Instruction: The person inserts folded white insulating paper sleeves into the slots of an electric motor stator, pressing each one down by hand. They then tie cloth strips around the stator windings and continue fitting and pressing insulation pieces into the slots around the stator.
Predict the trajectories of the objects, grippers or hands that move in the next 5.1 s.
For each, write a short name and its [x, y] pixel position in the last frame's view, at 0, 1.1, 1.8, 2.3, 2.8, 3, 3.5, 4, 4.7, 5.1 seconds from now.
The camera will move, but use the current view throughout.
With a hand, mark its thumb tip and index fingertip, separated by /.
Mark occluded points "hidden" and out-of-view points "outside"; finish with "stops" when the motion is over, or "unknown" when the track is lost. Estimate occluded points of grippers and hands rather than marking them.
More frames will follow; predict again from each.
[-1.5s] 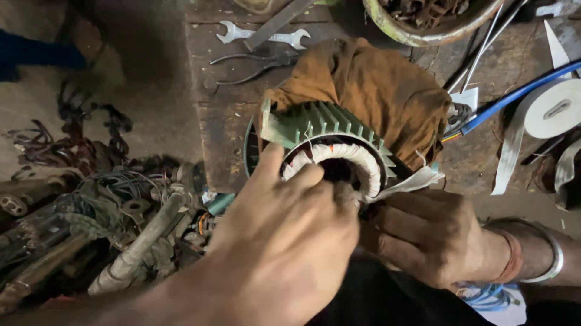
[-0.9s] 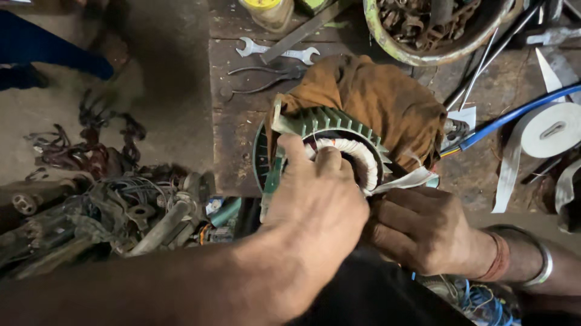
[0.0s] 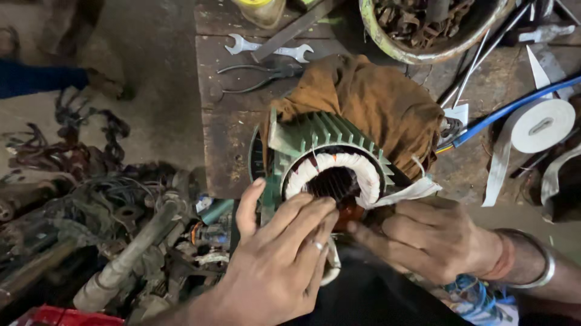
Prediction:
green finned motor stator: [329, 169] [350, 215] [346, 207] [342, 200] [325, 165] [317, 157] [327, 170] [326, 173] [329, 176] [332, 171]
long white cloth strip: [332, 263] [385, 297] [377, 286] [392, 285] [335, 261] [296, 220] [295, 202] [334, 240] [329, 212] [331, 207]
copper wire needle: hidden [410, 277] [404, 280] [378, 273] [351, 266] [355, 263] [365, 256] [375, 248] hidden hidden
left hand: [327, 251]/[329, 220] [317, 283]/[339, 271] [324, 276]/[338, 270] [339, 271]/[337, 262] [291, 254]/[316, 237] [280, 241]/[296, 230] [300, 229]/[326, 215] [306, 238]/[325, 219] [308, 246]/[315, 227] [295, 238]/[320, 221]
right hand: [384, 246]/[363, 230] [443, 306]/[434, 269] [431, 305]/[429, 276] [393, 269]/[355, 230] [363, 218]/[324, 178] [359, 226]/[332, 194] [366, 269]/[351, 245] [496, 282]/[466, 272] [523, 268]/[567, 270] [314, 254]/[333, 226]

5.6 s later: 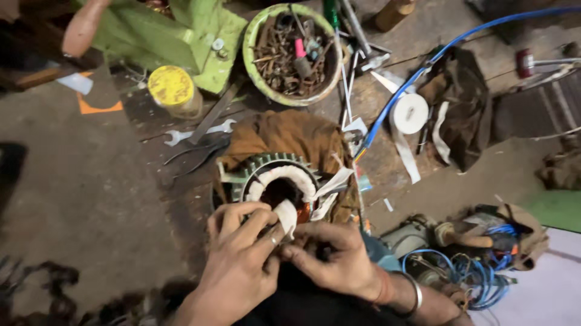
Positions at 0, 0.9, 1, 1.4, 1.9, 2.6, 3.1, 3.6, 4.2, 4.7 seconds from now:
long white cloth strip: [287, 217] [295, 225] [300, 226] [303, 227] [311, 226] [309, 209] [306, 209] [291, 203] [286, 201] [280, 202]
left hand: [269, 258]/[282, 228] [270, 258]/[285, 223] [273, 254]/[288, 221] [277, 251]/[293, 221] [280, 252]/[292, 220] [290, 239]/[288, 228] [292, 239]/[291, 223] [290, 233]/[282, 223] [290, 233]/[291, 224] [292, 230]/[288, 219]
right hand: [291, 253]/[294, 237] [301, 253]/[306, 251] [302, 251]/[316, 249] [307, 244]/[318, 240] [321, 250]/[348, 228] [318, 217]/[343, 203] [317, 216]/[343, 205] [303, 213]/[317, 196] [307, 215]/[312, 185] [299, 207]/[310, 190]

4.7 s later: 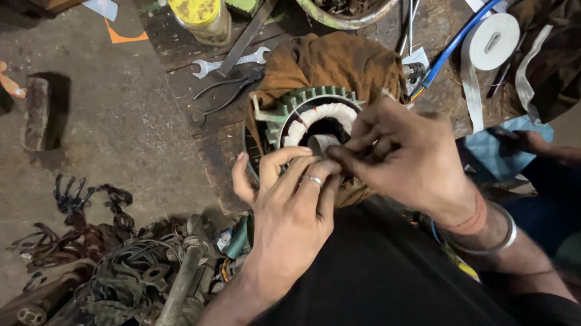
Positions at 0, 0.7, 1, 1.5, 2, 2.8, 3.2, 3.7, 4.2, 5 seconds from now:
long white cloth strip: [322, 145] [326, 150] [325, 151] [380, 200] [359, 176] [366, 178] [364, 179] [355, 180] [361, 195] [355, 186]
left hand: [335, 178]/[332, 165] [338, 177]/[330, 169] [344, 177]/[333, 172] [341, 175]/[333, 171] [338, 179]/[335, 163] [344, 180]/[342, 151] [344, 178]/[344, 152] [350, 177]/[341, 155] [346, 172]/[343, 157] [345, 179]/[331, 152]
right hand: [345, 152]/[361, 132] [373, 170]/[382, 172] [373, 181]/[380, 176] [422, 222]/[451, 241] [367, 177]/[369, 157] [376, 170]/[368, 155] [377, 173]/[382, 179] [360, 189]/[376, 199] [373, 214]/[397, 225] [362, 207]/[370, 223]

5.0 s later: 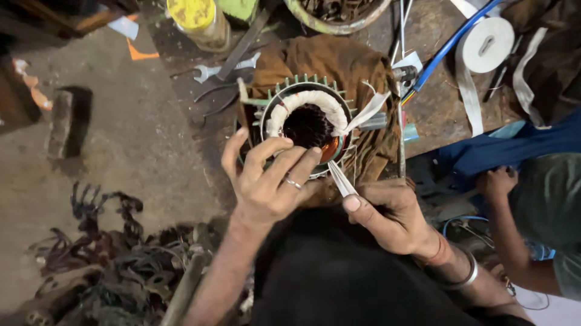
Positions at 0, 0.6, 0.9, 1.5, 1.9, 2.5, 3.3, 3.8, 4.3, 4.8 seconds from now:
long white cloth strip: [343, 181] [328, 198] [334, 220] [405, 220] [311, 213] [304, 211] [315, 199] [312, 213] [309, 212] [316, 210]
copper wire needle: hidden hidden hidden hidden hidden hidden [335, 204] [382, 231] [400, 241] [418, 251]
left hand: [331, 172]/[315, 145] [306, 200]/[309, 195] [312, 205]/[316, 203] [351, 234]/[366, 213] [354, 309]/[380, 259] [342, 301]/[325, 288] [338, 262]/[333, 264] [351, 281]/[340, 280] [342, 311]/[340, 298] [360, 269]/[360, 264]
right hand: [350, 202]/[360, 220] [334, 224]/[340, 232] [334, 246]/[348, 217] [483, 246]/[484, 224] [445, 283]/[429, 256] [462, 167]/[453, 140] [385, 245]/[402, 252] [519, 203]/[530, 212] [424, 267]/[417, 254] [426, 228]/[432, 203]

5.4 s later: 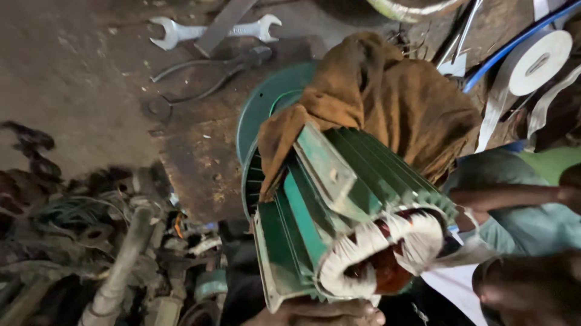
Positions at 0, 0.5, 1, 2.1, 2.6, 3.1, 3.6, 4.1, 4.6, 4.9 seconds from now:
long white cloth strip: [374, 301] outside outside outside outside outside outside outside outside outside
copper wire needle: [440, 315] [429, 285] hidden hidden hidden hidden hidden hidden outside [436, 324]
left hand: [353, 318]/[375, 304] [362, 320]/[383, 303] outside/[384, 310] outside/[380, 317] outside/[379, 320] outside/[376, 314] outside outside/[382, 323] outside/[376, 321] outside/[377, 317]
right hand: [486, 321]/[474, 289] [486, 323]/[457, 287] [452, 321]/[451, 288] [476, 310]/[460, 288] [475, 324]/[451, 290] [479, 318]/[447, 279] outside/[437, 309] outside/[457, 319] [424, 304]/[422, 283] [409, 272]/[397, 247]

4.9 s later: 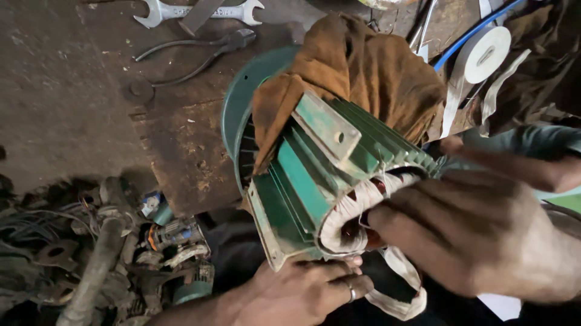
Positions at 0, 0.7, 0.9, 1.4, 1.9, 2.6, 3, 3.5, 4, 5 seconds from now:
long white cloth strip: [406, 294] [353, 306] [330, 271] [406, 312] [341, 279] [358, 249] [335, 263] [315, 252] [319, 266] hidden
copper wire needle: [420, 263] [386, 225] [368, 210] [382, 187] [364, 200] [444, 290] [396, 281] [418, 285] [442, 290] hidden
left hand: [337, 305]/[365, 280] [337, 317]/[330, 314] [297, 296]/[292, 273] [380, 296]/[392, 313] [328, 286]/[334, 286] [406, 307]/[398, 295] [370, 321]/[354, 323] [375, 320]/[370, 313] [380, 310]/[371, 307] [299, 249]/[302, 231]
right hand: [393, 225]/[381, 202] [366, 161]/[368, 161] [356, 177]/[362, 166] [355, 170]/[336, 160] [359, 171]/[357, 157] [478, 255]/[490, 239] [520, 157]/[516, 157] [399, 305]/[390, 294] unknown

